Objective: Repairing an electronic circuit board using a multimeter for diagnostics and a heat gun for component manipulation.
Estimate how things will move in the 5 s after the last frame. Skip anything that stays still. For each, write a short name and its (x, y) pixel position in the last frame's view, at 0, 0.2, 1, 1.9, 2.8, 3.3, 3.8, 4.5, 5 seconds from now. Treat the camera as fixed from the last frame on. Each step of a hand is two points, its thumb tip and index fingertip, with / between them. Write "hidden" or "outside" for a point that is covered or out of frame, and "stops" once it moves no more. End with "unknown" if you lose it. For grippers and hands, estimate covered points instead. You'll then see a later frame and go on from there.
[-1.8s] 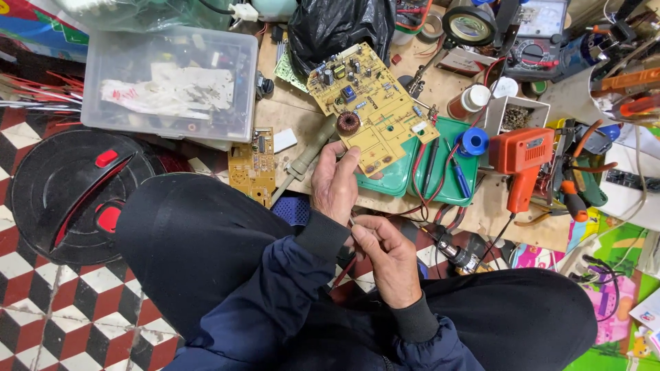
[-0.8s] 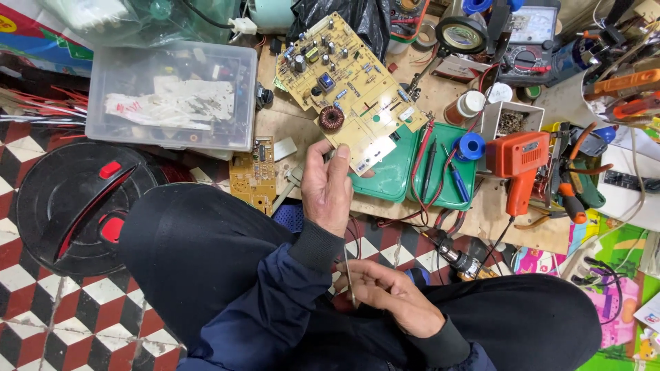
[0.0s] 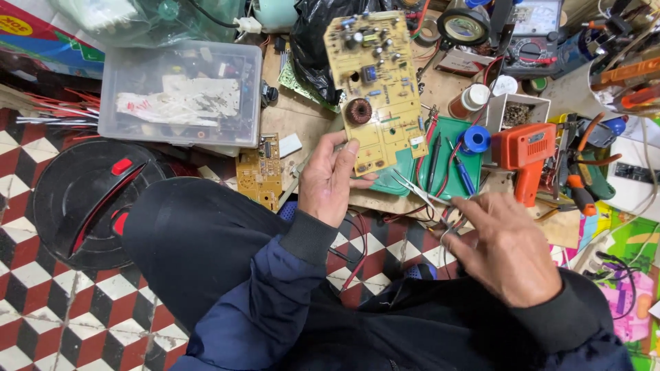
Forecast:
yellow and green circuit board with copper coil: (377, 91) (388, 96) (407, 109) (414, 119) (370, 175) (376, 161) (369, 162) stops
steel scissors: (429, 202) (429, 195) (416, 196) (413, 199) (367, 190) (377, 176) (379, 180) (371, 183) (367, 178)
left hand: (353, 149)/(354, 139) (359, 149)/(362, 138) (367, 154)/(369, 143) (371, 156)/(373, 148) (357, 130)/(357, 135) (357, 141)/(351, 126) (356, 148)/(358, 129) (353, 148)/(354, 127) (359, 151)/(359, 131)
right hand: (451, 238)/(454, 201) (457, 224)/(453, 189) (450, 227)/(442, 188) (437, 227)/(434, 192) (364, 229)/(366, 202) (364, 212)/(363, 190) (372, 224)/(373, 199) (361, 230)/(370, 222) (356, 227)/(364, 220)

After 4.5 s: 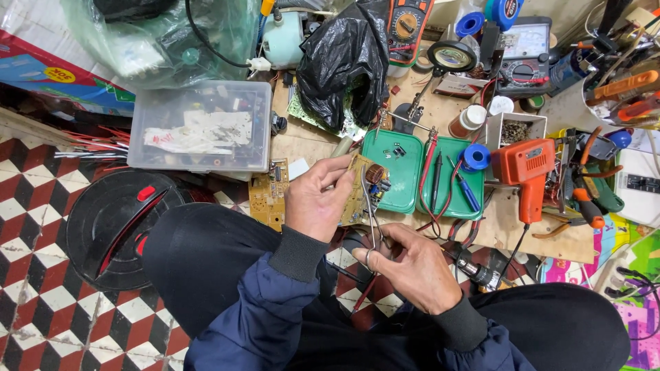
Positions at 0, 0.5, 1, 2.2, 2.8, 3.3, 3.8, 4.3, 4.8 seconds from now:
yellow and green circuit board with copper coil: (363, 190) (361, 189) (359, 188) (360, 195) (376, 150) (392, 183) (394, 172) (389, 174) (374, 168)
steel scissors: (369, 211) (365, 207) (364, 208) (385, 212) (445, 221) (596, 238) (555, 246) (586, 204) hidden
left hand: (350, 181)/(349, 162) (355, 183)/(354, 166) (355, 185)/(354, 168) (349, 186)/(348, 163) (366, 143)/(383, 125) (414, 219)/(423, 210) (396, 223)/(407, 217) (371, 219)/(365, 194) (351, 210)/(358, 213)
right hand: (362, 256)/(371, 248) (357, 253)/(365, 246) (356, 254)/(361, 245) (367, 249)/(371, 230) (418, 241)/(428, 242) (593, 241)/(607, 232) (516, 260)/(529, 269) (568, 217)/(602, 227) (552, 185)/(571, 185)

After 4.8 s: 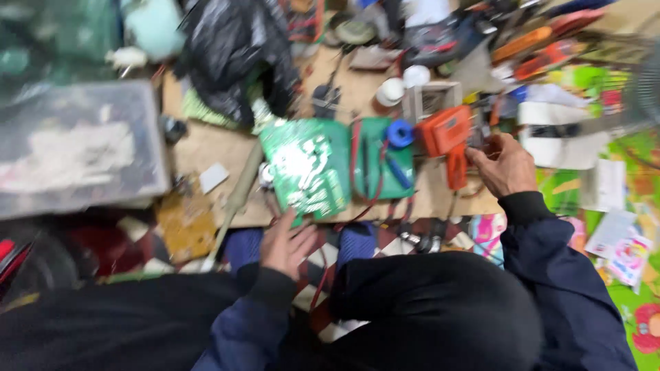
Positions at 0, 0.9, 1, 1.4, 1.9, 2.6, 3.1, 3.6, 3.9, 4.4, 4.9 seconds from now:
yellow and green circuit board with copper coil: (304, 168) (304, 174) (304, 173) (320, 178) (322, 183) (325, 182) (322, 187) (323, 169) stops
orange soldering gun: (445, 136) outside outside outside outside outside outside outside outside (546, 282) (616, 273)
left hand: (289, 215)/(298, 214) (318, 215)/(320, 209) (315, 213)/(315, 207) (313, 212)/(316, 213) (297, 216)/(300, 218) (297, 217)/(297, 220) (289, 220)/(297, 223) (380, 274)/(372, 278) (379, 268)/(364, 286) (367, 251)/(364, 281) (361, 246)/(363, 269)
right hand: (472, 153)/(486, 149) (605, 236)/(643, 211) outside outside outside outside outside outside/(650, 280) (652, 283)/(627, 267) (552, 272)/(549, 251) unknown

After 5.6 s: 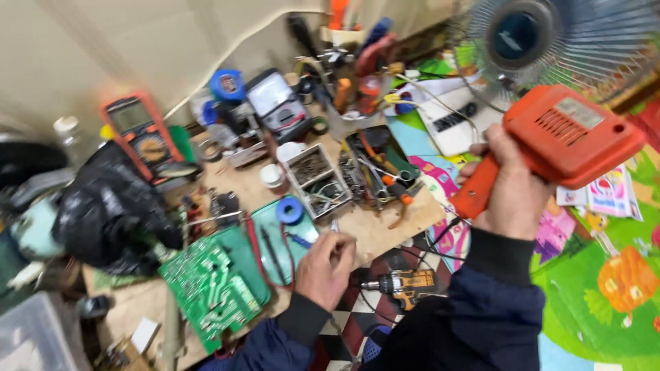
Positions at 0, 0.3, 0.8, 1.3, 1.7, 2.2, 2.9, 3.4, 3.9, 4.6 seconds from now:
orange soldering gun: (557, 139) (611, 163) (616, 161) (608, 156) (601, 155) (588, 152) (570, 149) (577, 146) (575, 148) (577, 152)
orange and black screwdriver: (397, 190) (397, 190) (389, 165) (383, 147) (381, 151) (383, 167) (383, 167) (389, 157) (405, 179) (405, 179)
left hand: (350, 250)/(350, 244) (398, 216)/(396, 202) (399, 189)/(406, 177) (392, 154)/(391, 139) (390, 160)/(390, 145) (355, 210)/(351, 188) (388, 211)/(370, 180) (383, 169)/(381, 164) (397, 226)/(407, 202) (366, 203)/(361, 179)
right hand: (498, 133)/(503, 130) (549, 144)/(541, 143) (560, 141)/(542, 141) (556, 140)/(537, 141) (552, 140)/(534, 140) (541, 138)/(521, 140) (528, 137)/(509, 140) (535, 135)/(515, 137) (535, 138)/(514, 141) (535, 140)/(511, 144)

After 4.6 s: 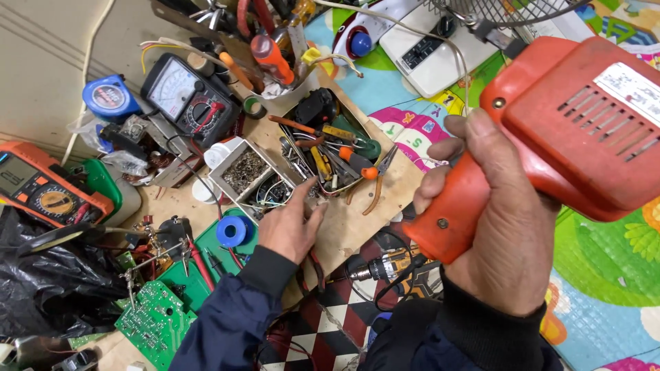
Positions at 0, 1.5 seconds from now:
orange soldering gun: (567, 132) (437, 151)
left hand: (321, 208)/(310, 178) outside/(321, 368)
right hand: (486, 128)/(460, 125) (392, 152)/(391, 150)

